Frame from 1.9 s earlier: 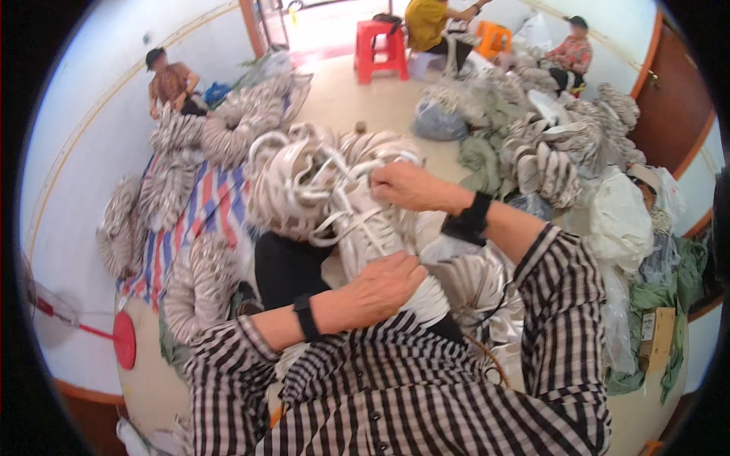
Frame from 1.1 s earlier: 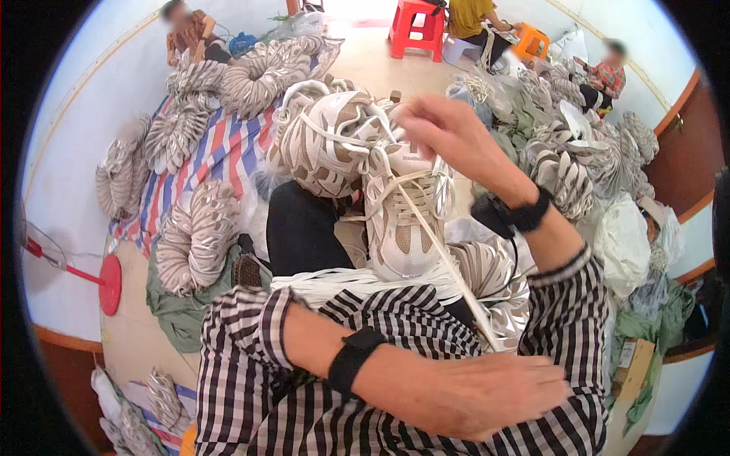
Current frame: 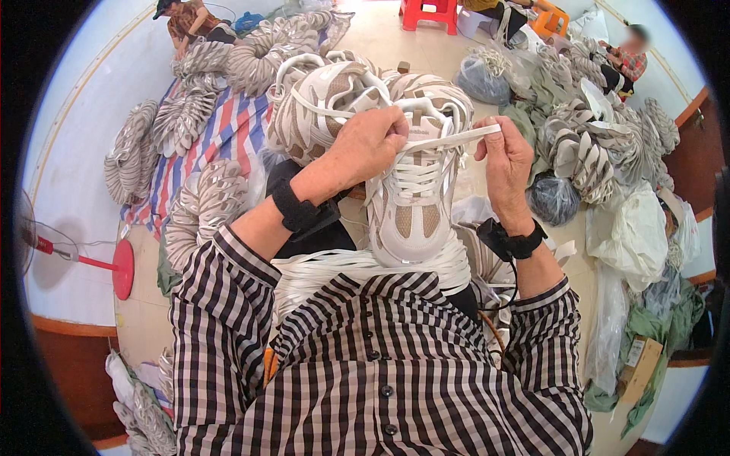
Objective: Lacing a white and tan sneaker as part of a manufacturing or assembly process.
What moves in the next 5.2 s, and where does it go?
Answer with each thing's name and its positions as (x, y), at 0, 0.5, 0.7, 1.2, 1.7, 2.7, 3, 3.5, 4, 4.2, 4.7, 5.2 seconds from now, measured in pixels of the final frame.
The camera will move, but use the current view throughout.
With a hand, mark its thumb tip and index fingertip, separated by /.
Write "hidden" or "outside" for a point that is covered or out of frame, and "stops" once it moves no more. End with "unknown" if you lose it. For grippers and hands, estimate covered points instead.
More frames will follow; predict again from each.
flat white shoelace: (429, 146) (424, 152) (405, 151) (389, 149) (403, 153) (408, 149) (415, 146) (425, 144) stops
left hand: (400, 140)/(397, 136) (369, 146)/(375, 143) (329, 152)/(337, 147) (289, 147)/(291, 139) (382, 173)/(381, 161) (380, 134)/(388, 121) (380, 144)/(388, 131) (389, 161)/(395, 151) (374, 156)/(380, 135) (367, 163)/(371, 142) (364, 138)/(360, 136) (336, 156)/(347, 144)
right hand: (488, 124)/(478, 127) (478, 155)/(471, 158) (450, 155)/(449, 157) (441, 156)/(446, 156) (438, 144)/(441, 134) (429, 123)/(428, 120) (454, 119)/(449, 112) (507, 113)/(502, 103) (494, 133)/(491, 124) (476, 155)/(476, 135) (499, 130)/(502, 126) (522, 131)/(521, 127)

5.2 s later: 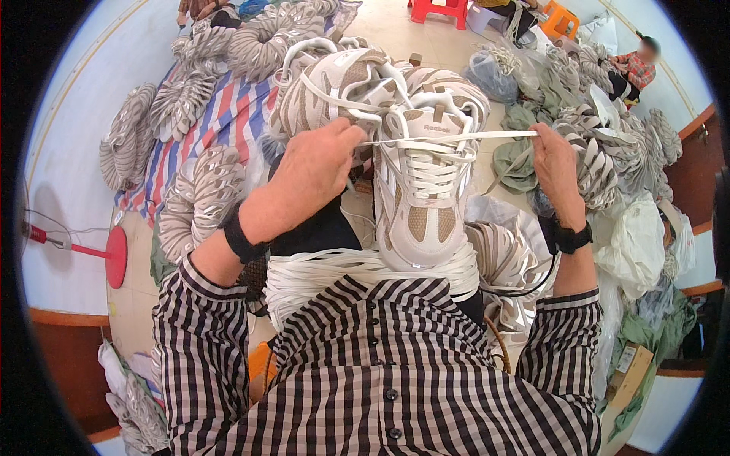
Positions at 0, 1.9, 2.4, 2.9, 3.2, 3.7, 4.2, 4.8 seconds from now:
flat white shoelace: (436, 141) (432, 151) (433, 152) (434, 153) (432, 149) (430, 153) (415, 156) (414, 153)
left hand: (346, 150)/(359, 137) (382, 137)/(387, 128) (383, 145)/(388, 139) (392, 143)/(395, 135) (395, 134)/(393, 132) (390, 141)/(386, 142) (389, 141)/(385, 143) (387, 141)/(391, 130)
right hand: (537, 135)/(536, 131) (477, 148)/(478, 139) (474, 146)/(475, 133) (476, 149)/(478, 136) (473, 145)/(474, 127) (469, 148)/(472, 137) (422, 134)/(418, 125) (440, 137)/(439, 132)

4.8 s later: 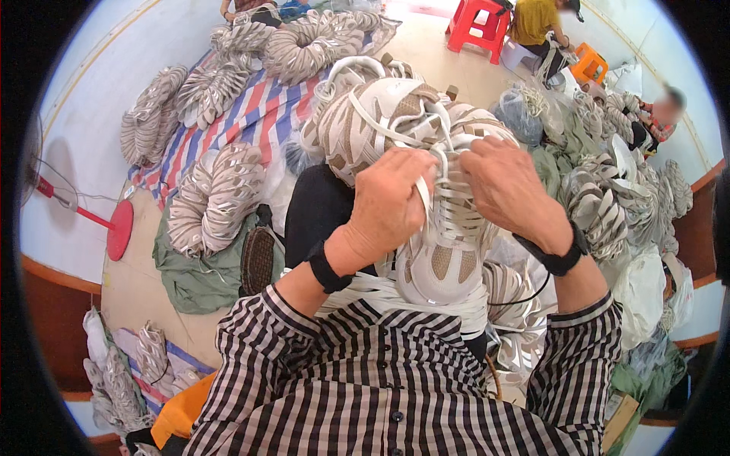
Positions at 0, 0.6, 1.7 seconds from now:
flat white shoelace: (448, 192) (469, 185) (465, 191)
right hand: (474, 179)/(474, 174) (555, 176)/(556, 171) (488, 162)/(493, 151)

